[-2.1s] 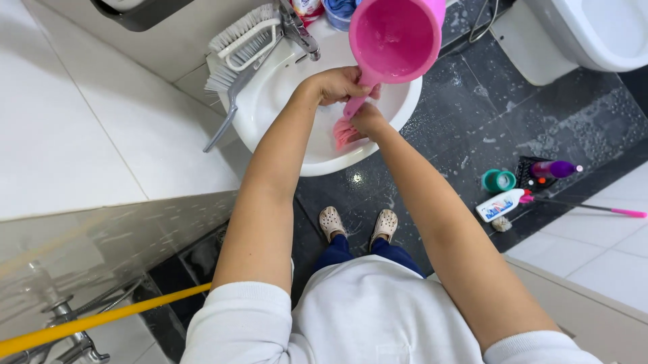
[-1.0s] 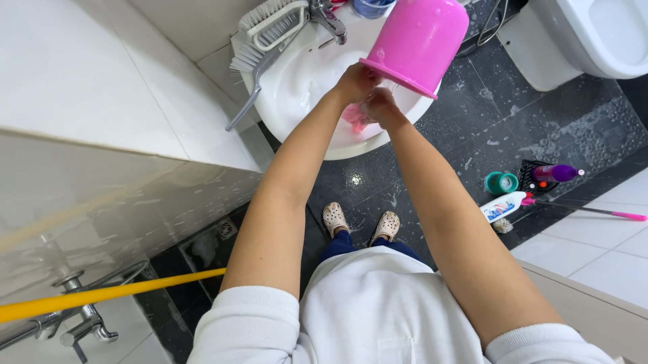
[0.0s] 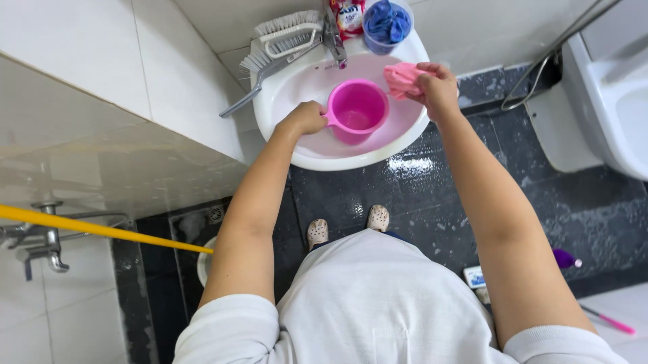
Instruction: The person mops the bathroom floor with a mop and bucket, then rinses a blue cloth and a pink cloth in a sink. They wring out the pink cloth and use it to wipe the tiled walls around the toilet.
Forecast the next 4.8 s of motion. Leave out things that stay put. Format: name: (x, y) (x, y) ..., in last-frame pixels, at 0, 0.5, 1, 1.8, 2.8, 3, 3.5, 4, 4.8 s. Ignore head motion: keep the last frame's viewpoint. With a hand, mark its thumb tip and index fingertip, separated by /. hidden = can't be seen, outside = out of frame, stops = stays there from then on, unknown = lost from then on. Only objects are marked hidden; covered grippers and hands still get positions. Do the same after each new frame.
pink plastic water dipper: (356, 109) (340, 100) stops
pink cleaning cloth: (404, 79) (370, 80) (366, 86) hidden (390, 77) (388, 81) (382, 75) (435, 95) (512, 123)
left hand: (327, 119)/(324, 116) (360, 64)/(354, 66) (345, 71)/(352, 72) (380, 94)/(373, 97) (392, 65)/(389, 53) (384, 63)/(386, 63) (400, 63)/(421, 57) (384, 98)/(387, 98) (521, 116)/(519, 102)
right hand: (419, 78)/(419, 66) (392, 82)/(383, 67) (382, 67)/(372, 57) (346, 129)/(335, 123) (407, 71)/(388, 72) (394, 67)/(390, 69) (358, 111)/(355, 109) (338, 118)/(330, 105) (531, 119)/(528, 113)

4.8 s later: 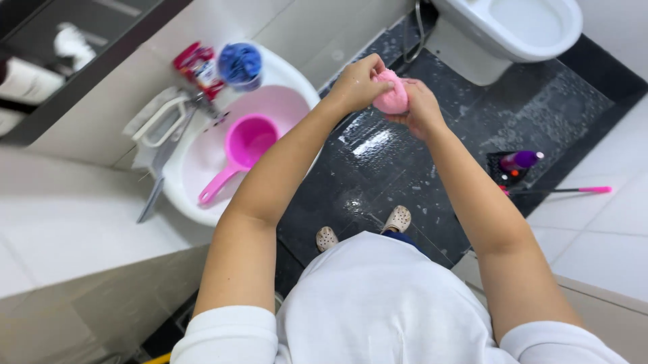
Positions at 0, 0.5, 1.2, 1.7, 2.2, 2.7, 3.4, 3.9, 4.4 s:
pink cleaning cloth: (391, 94) (541, 74) (640, 84) outside outside outside outside outside outside
left hand: (392, 87)/(384, 76) (536, 58)/(525, 44) (640, 57)/(635, 54) outside outside outside outside outside outside
right hand: (404, 83)/(400, 78) (563, 66)/(562, 67) outside outside outside outside outside outside outside

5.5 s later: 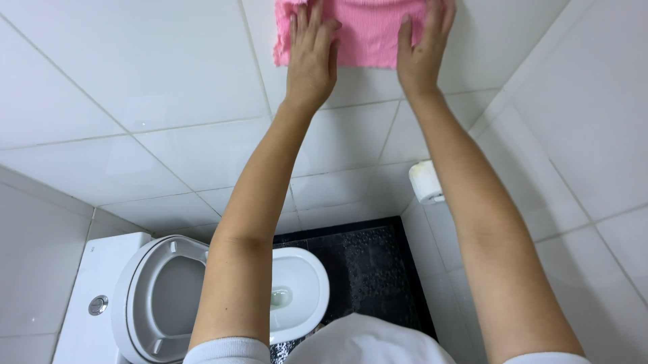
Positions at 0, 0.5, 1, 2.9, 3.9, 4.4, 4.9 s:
pink cleaning cloth: (366, 32) outside outside outside (328, 82) outside outside
left hand: (333, 41)/(330, 14) outside outside outside (313, 108)/(293, 78) outside unknown
right hand: (408, 17)/outside outside outside unknown

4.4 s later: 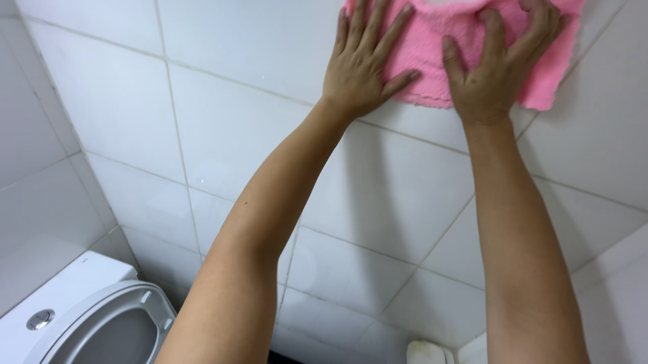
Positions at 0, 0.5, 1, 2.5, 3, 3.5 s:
pink cleaning cloth: (451, 51) (439, 3) (331, 46) (333, 69) (275, 53) (223, 38)
right hand: (441, 47)/(487, 7) outside (319, 35)/outside (322, 82)/(343, 41) unknown

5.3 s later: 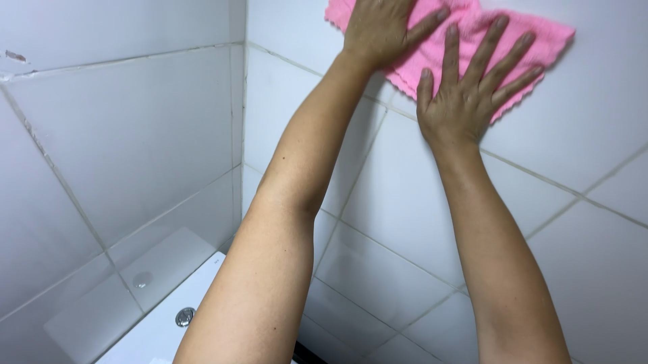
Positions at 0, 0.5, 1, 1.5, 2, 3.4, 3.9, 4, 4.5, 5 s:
pink cleaning cloth: (446, 51) (377, 18) (309, 87) (291, 191) (343, 204) (282, 210) (286, 243) (295, 252) (368, 250) (427, 261)
right hand: (424, 76)/(450, 25) (361, 2)/outside (305, 110)/(305, 83) (298, 211)/(292, 191) (352, 227)/(348, 207) (291, 228)/(282, 213) (300, 259)/(286, 242) (308, 267)/(294, 250) (379, 271)/(372, 254) (424, 273)/(428, 252)

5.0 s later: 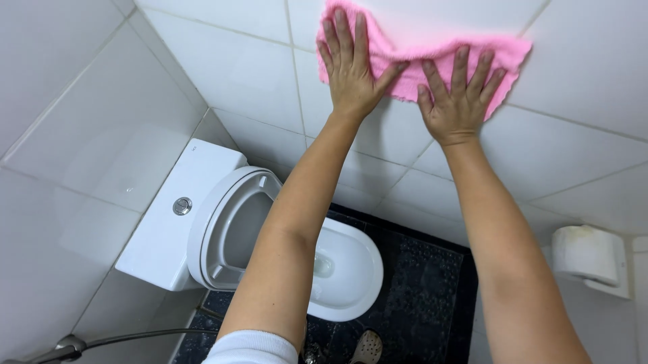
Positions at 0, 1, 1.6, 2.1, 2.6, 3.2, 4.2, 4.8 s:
pink cleaning cloth: (420, 67) (403, 146) (610, 88) (490, 166) (483, 184) outside (562, 195) (611, 200)
left hand: (404, 63)/(357, 14) (397, 148)/(354, 123) (609, 78)/(566, 29) (482, 169)/(482, 141) (465, 191)/(453, 163) outside (534, 188)/(575, 184) (586, 193)/(647, 194)
right hand: (420, 87)/(424, 55) (419, 160)/(416, 146) (609, 99)/outside (482, 175)/(510, 165) (484, 198)/(505, 184) outside (570, 207)/(602, 210) (634, 216)/(647, 217)

